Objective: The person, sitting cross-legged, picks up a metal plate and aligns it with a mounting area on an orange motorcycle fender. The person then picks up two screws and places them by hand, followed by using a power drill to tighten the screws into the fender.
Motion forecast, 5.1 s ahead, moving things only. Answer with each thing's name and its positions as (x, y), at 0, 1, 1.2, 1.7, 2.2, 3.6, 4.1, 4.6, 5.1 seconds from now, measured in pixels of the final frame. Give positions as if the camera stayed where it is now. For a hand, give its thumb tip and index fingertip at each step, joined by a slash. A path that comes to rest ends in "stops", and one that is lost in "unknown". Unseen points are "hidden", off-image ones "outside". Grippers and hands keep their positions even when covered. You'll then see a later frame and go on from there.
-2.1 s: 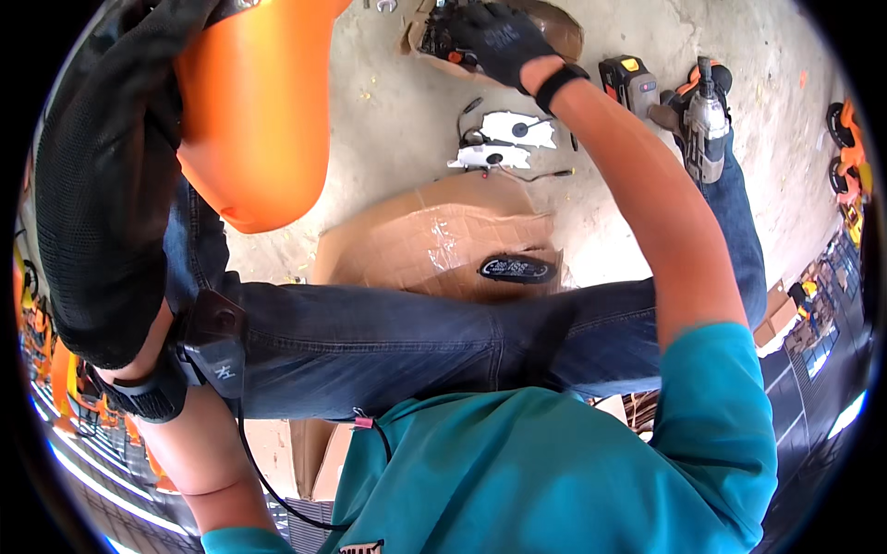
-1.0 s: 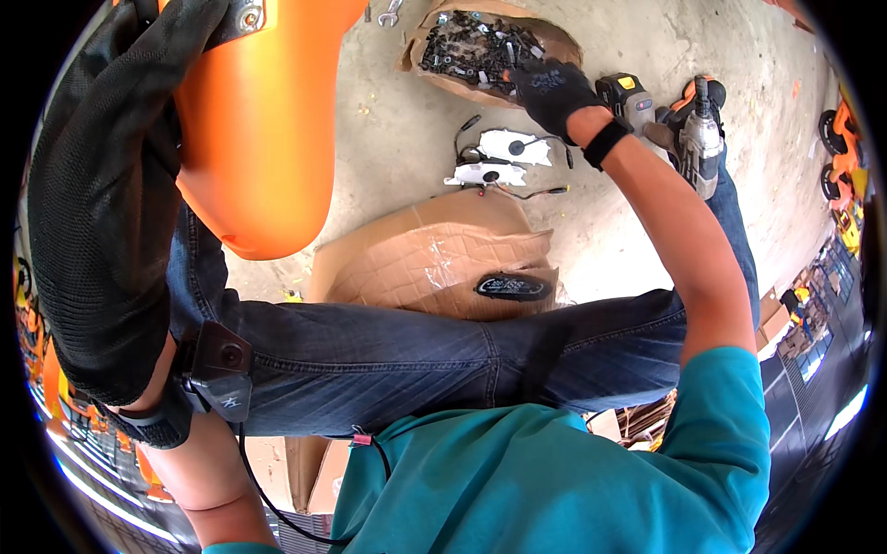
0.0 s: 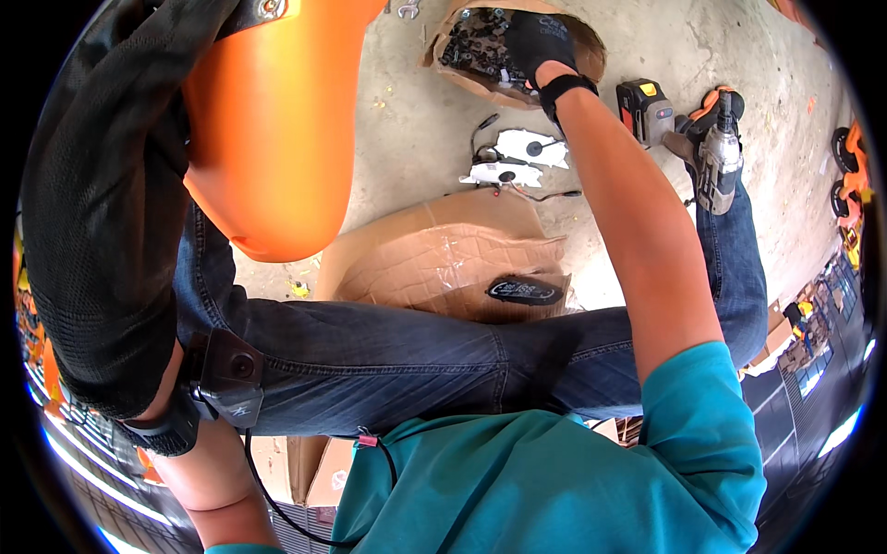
orange plastic fender: (280, 76) outside outside (409, 11) (356, 70) (337, 79) (346, 80) (341, 77) (339, 78)
metal plate with QR code: (259, 11) (419, 15) (473, 37) (410, 6) (330, 0) (314, 10) stops
left hand: (134, 126)/(169, 66) (410, 23)/(386, 35) (469, 47)/(439, 54) (410, 8)/(389, 17) (295, 39)/(324, 5) (237, 113)/(285, 41) (255, 90)/(292, 27) (245, 106)/(292, 30) (246, 95)/(279, 35)
right hand: (516, 27)/(514, 25) (623, 82)/(581, 30) (670, 165)/(623, 74) (576, 68)/(561, 61) (496, 66)/(490, 60) (531, 62)/(520, 31) (482, 85)/(468, 77) (517, 43)/(516, 32) (491, 47)/(485, 37)

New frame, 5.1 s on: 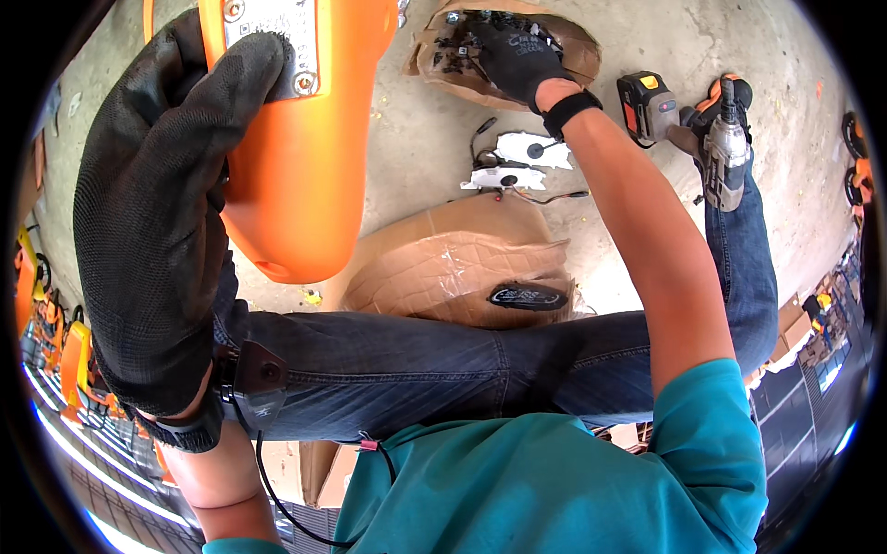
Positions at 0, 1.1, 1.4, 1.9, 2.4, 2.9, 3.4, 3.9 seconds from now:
orange plastic fender: (305, 108) (303, 111) (304, 110) (303, 116) (305, 117) (384, 25) (415, 28) (400, 8)
metal plate with QR code: (276, 44) (269, 52) (271, 50) (271, 56) (283, 50) (393, 77) (415, 86) hidden
left hand: (220, 136)/(246, 74) (213, 147)/(237, 84) (212, 149)/(245, 89) (220, 146)/(242, 84) (235, 125)/(251, 67) (384, 91)/(379, 83) (417, 119)/(379, 99) (407, 121)/(385, 84)
right hand: (484, 50)/(479, 40) (491, 76)/(494, 76) (500, 45)/(499, 40) (487, 34)/(486, 29) (494, 35)/(483, 42) (591, 63)/(555, 77) (475, 128)/(487, 131) (448, 111)/(456, 122)

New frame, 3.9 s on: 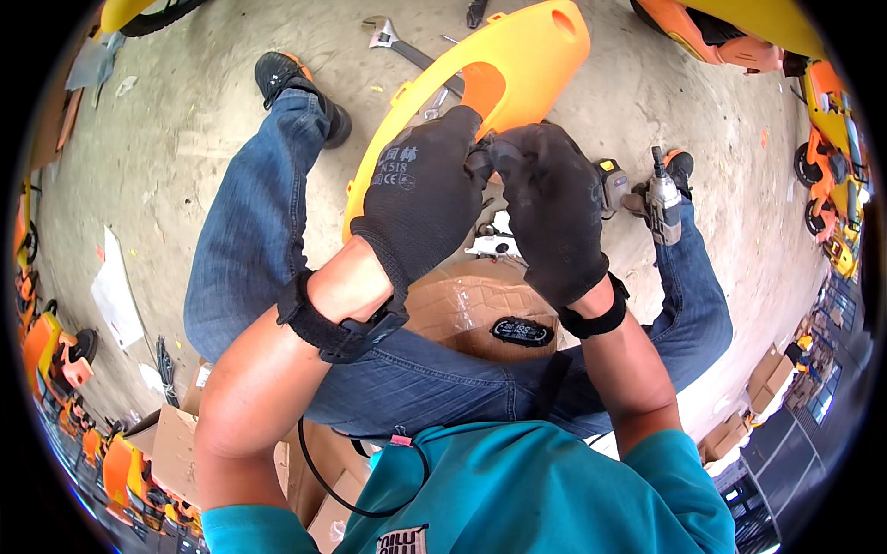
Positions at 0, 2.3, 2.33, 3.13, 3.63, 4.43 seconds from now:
orange plastic fender: (488, 104) (483, 113) (483, 113) (482, 126) (481, 126) (485, 113)
left hand: (481, 160)/(473, 140) (482, 148)/(471, 132) (483, 148)/(471, 132) (466, 146)/(457, 144) (470, 151)/(455, 147) (482, 151)/(468, 141)
right hand: (504, 156)/(509, 161) (521, 171)/(532, 148) (519, 172)/(529, 149) (519, 178)/(527, 158) (530, 173)/(538, 155) (514, 146)/(520, 132)

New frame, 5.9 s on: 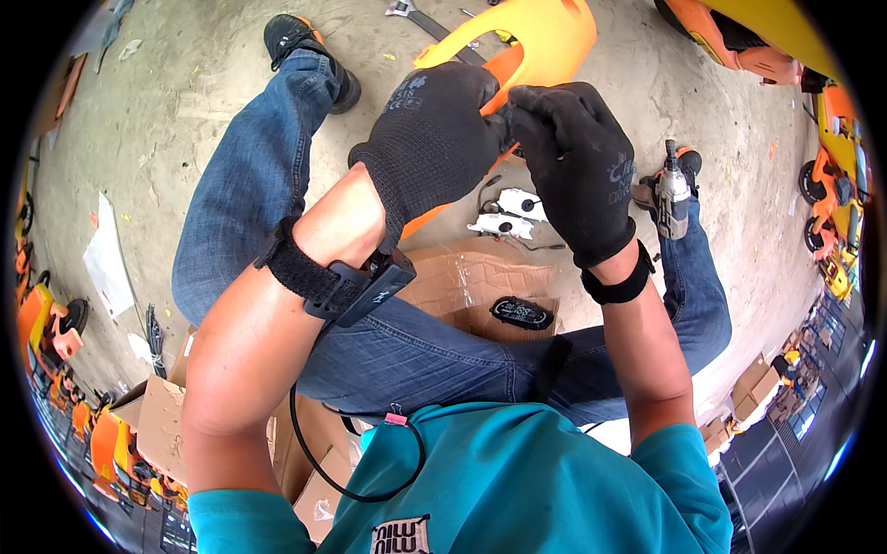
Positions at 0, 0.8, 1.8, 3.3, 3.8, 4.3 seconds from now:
orange plastic fender: (510, 76) (517, 78) (466, 144) (460, 111) (456, 104) (479, 101)
metal plate with QR code: hidden hidden (502, 108) (467, 76) (466, 69) (490, 71)
small black screw: hidden hidden (502, 84) (457, 48) (457, 41) (483, 44)
left hand: (513, 125)/(484, 113) (507, 131)/(482, 117) (486, 109)/(470, 94) (456, 79)/(445, 72) (458, 71)/(443, 61) (474, 74)/(461, 73)
right hand: (522, 119)/(527, 105) (519, 125)/(520, 106) (571, 180)/(571, 178) (501, 139)/(502, 138) (495, 135)/(496, 137) (513, 126)/(517, 118)

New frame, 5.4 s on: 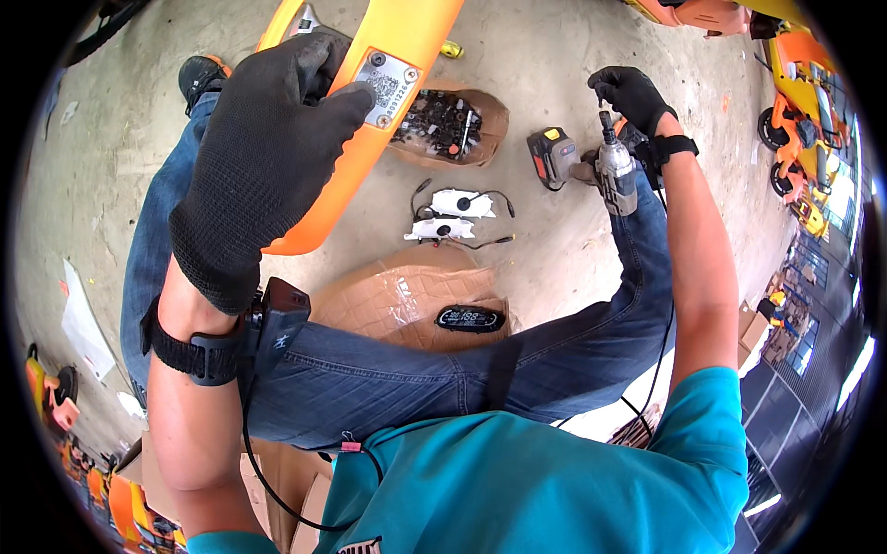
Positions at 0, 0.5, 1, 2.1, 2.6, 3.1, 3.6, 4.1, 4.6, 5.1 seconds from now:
orange plastic fender: (371, 125) (372, 124) (365, 125) (381, 119) (378, 88) (378, 68) (374, 58) (375, 57) (372, 55) (366, 50)
metal plate with QR code: (385, 89) (384, 89) (377, 87) (392, 84) (391, 88) (392, 71) (390, 75) (388, 81) (384, 88) (380, 87)
cordless power drill: (599, 170) (599, 170) (599, 170) (599, 170) (591, 165) (618, 142) (634, 217) (597, 237) (570, 234) (569, 234)
thin screwdriver bit: (601, 104) (603, 106) (605, 109) (599, 99) (584, 98) (616, 32) (541, 24) (461, 61) (413, 75) (410, 74)
right hand: (599, 89)/(592, 86) (601, 95)/(597, 90) (599, 95)/(602, 96) (568, 168)/(556, 166) (582, 161)/(585, 153) (598, 148)/(600, 130) (620, 246)/(613, 159) (545, 268)/(548, 213) (523, 270)/(532, 229) (517, 273)/(526, 227)

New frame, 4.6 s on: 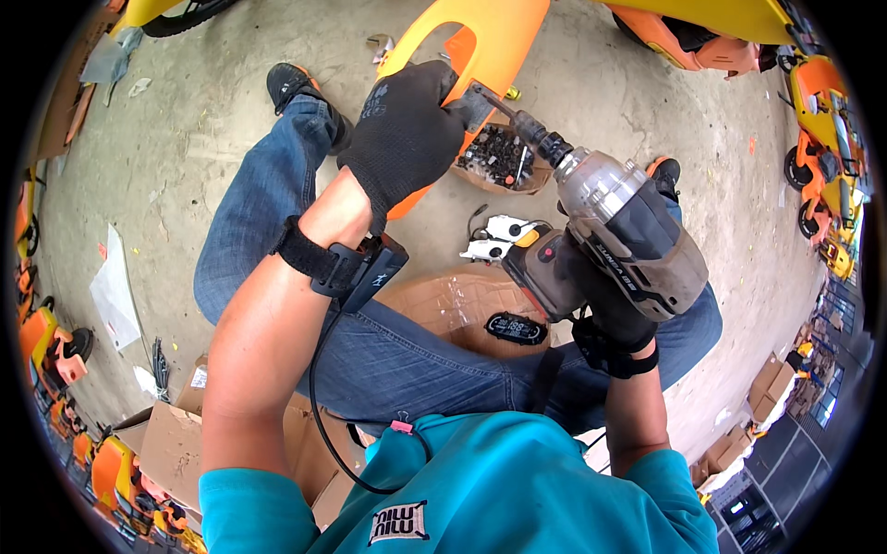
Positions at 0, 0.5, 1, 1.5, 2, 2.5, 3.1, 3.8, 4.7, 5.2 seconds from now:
orange plastic fender: (468, 80) (464, 76) (449, 57) (449, 56) (450, 58) (447, 71) (451, 80) (445, 105) (466, 115) (455, 118)
metal plate with QR code: (475, 107) (473, 105) (469, 95) (470, 95) (471, 101) (471, 115) hidden hidden (477, 125) (470, 110)
cordless power drill: (610, 242) (608, 242) (591, 252) (590, 253) (588, 255) (578, 265) (572, 270) (559, 283) (664, 196) (644, 153)
thin screwdriver bit: (495, 101) (493, 100) (488, 94) (489, 95) (489, 99) (489, 115) (488, 128) (480, 158) (636, 74) (653, 87)
left hand: (468, 105)/(447, 104) (464, 107)/(447, 97) (456, 102)/(448, 89) (454, 103)/(448, 90) (460, 111)/(449, 87) (458, 118)/(457, 99) (459, 129)/(459, 112) (439, 152)/(455, 134) (458, 129)/(453, 121) (447, 129)/(455, 121)
right hand: (572, 263)/(581, 228) (568, 265)/(576, 226) (545, 295)/(553, 238) (537, 283)/(546, 237) (529, 292)/(525, 256) (528, 309)/(537, 250) (540, 294)/(559, 241) (552, 289)/(558, 234) (648, 196)/(651, 174) (631, 135)/(639, 134)

